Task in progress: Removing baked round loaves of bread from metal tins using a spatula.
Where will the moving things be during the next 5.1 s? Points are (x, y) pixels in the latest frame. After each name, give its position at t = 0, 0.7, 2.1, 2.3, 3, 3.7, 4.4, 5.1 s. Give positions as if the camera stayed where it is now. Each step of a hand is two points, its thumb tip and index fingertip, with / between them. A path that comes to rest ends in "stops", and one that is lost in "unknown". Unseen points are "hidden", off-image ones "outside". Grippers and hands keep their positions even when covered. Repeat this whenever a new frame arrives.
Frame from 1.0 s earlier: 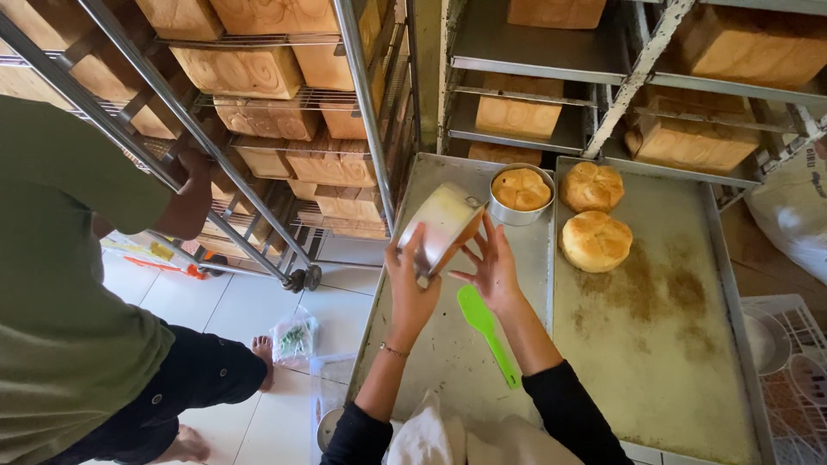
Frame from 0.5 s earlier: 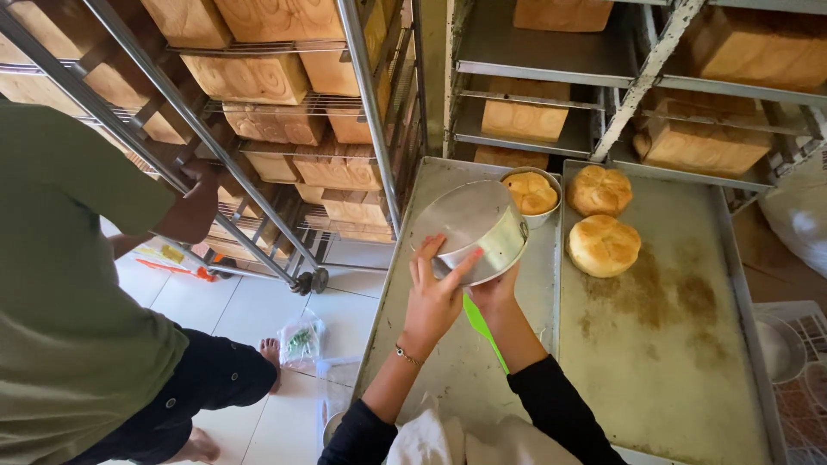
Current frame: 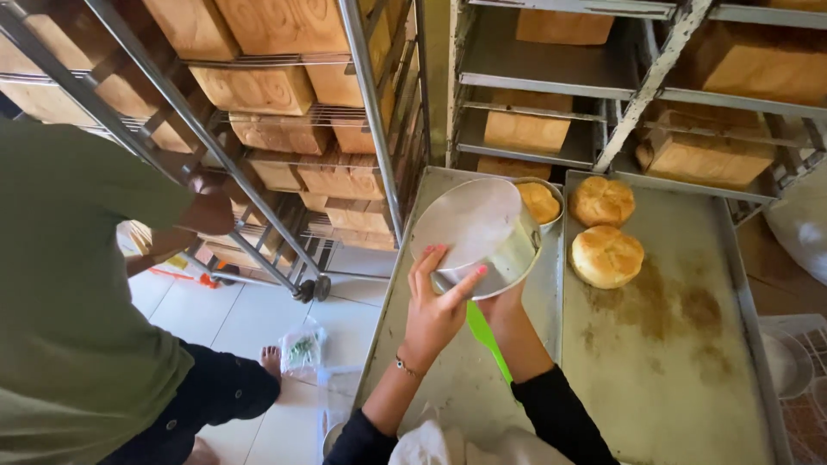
large round metal tin: (476, 239) (483, 228) (483, 224) (484, 223) (462, 224) (417, 308) (407, 316) (407, 316)
large round golden-brown loaf: hidden hidden (497, 269) (496, 270) (483, 270) (496, 303) (479, 303) (485, 319)
left hand: (459, 290)/(480, 270) (456, 283)/(470, 252) (450, 279)/(470, 228) (455, 280)/(468, 223) (453, 262)/(445, 207) (391, 299)/(388, 289) (445, 304)/(455, 276) (454, 304)/(492, 304)
right hand: (522, 248)/(490, 223) (538, 232)/(507, 210) (549, 241)/(507, 211) (549, 242)/(504, 213) (533, 261)/(499, 239) (540, 296)/(516, 281) (527, 283)/(500, 264) (544, 270)/(510, 279)

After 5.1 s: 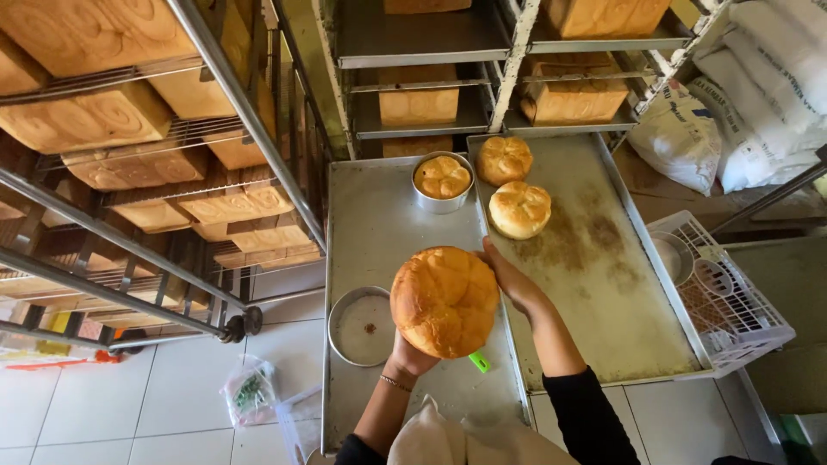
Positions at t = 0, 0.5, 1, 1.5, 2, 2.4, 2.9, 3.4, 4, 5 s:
large round golden-brown loaf: (445, 302) (533, 305) (605, 309) (596, 277) (620, 204) (585, 166) (556, 162) (551, 166) (574, 148) (574, 148)
left hand: (411, 297)/(447, 286) (489, 302)/(514, 293) (543, 310)/(566, 306) (535, 275)/(551, 277) (563, 208)/(574, 205) (539, 177)/(540, 181) (519, 171)/(513, 178) (523, 174)/(513, 177) (505, 214)/(504, 207) (368, 340)/(348, 339)
right hand: (486, 240)/(456, 257) (556, 273)/(527, 273) (625, 290)/(600, 289) (620, 278)/(602, 273) (639, 217)/(620, 206) (604, 172)/(589, 165) (574, 167)/(563, 162) (567, 173)/(559, 181) (568, 180)/(564, 174) (395, 313)/(398, 301)

